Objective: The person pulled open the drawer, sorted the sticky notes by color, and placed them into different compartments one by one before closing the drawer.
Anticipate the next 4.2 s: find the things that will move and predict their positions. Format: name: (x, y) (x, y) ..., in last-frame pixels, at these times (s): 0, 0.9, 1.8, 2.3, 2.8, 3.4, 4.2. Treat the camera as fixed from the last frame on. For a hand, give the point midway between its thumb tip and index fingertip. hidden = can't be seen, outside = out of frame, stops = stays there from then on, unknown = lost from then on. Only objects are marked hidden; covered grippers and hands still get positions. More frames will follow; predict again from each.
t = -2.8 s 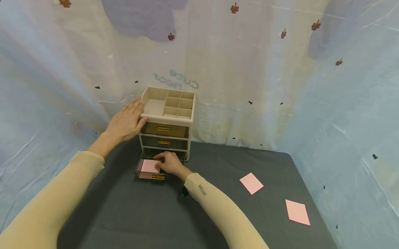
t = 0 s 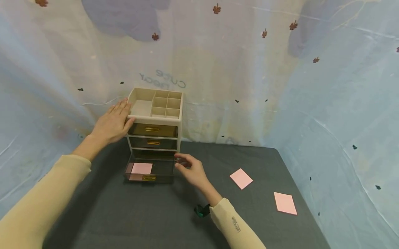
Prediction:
right hand: (172, 160) (207, 168) (240, 173) (242, 177) (241, 178) (243, 175) (243, 173)

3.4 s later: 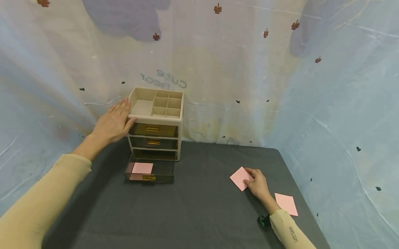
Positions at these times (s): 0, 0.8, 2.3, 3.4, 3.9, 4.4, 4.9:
pink sticky note pad: (241, 178) (241, 179) (211, 163) (182, 156) (168, 158) (162, 161) (160, 166)
right hand: (243, 175) (243, 173) (213, 157) (182, 150) (168, 152) (160, 156) (156, 163)

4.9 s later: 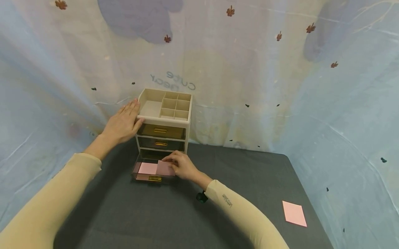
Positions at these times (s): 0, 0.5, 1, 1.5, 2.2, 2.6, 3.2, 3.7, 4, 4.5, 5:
right hand: (162, 164) (161, 168) (160, 168) (161, 166) (162, 165) (161, 166) (161, 165) (165, 161) (169, 159) (181, 157) (200, 160)

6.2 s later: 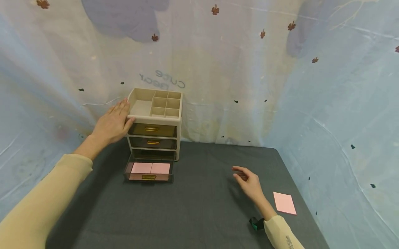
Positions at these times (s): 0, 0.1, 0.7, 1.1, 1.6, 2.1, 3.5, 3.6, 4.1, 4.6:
pink sticky note pad: (284, 203) (284, 203) (284, 203) (284, 203) (284, 203) (285, 203) (286, 206) (285, 205) (268, 190) (248, 175)
right hand: (231, 172) (235, 173) (260, 176) (273, 182) (279, 192) (278, 197) (281, 197) (281, 196) (269, 181) (249, 167)

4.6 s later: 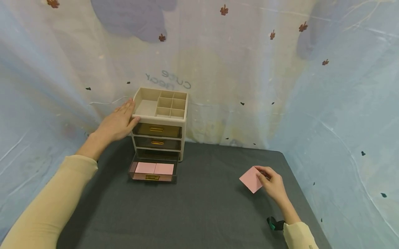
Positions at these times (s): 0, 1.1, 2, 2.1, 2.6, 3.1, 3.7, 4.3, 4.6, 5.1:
pink sticky note pad: (252, 179) (214, 162) (186, 153) (183, 154) (170, 156) (162, 163) (157, 167) stops
right hand: (254, 171) (214, 153) (184, 145) (181, 145) (167, 147) (157, 155) (150, 162) (151, 162) stops

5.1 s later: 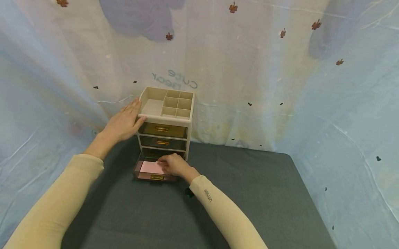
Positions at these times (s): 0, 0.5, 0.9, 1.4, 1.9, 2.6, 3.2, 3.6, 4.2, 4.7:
right hand: (157, 165) (155, 164) (156, 161) (156, 159) (153, 169) (152, 185) (154, 182) (154, 180) (153, 178) (154, 175)

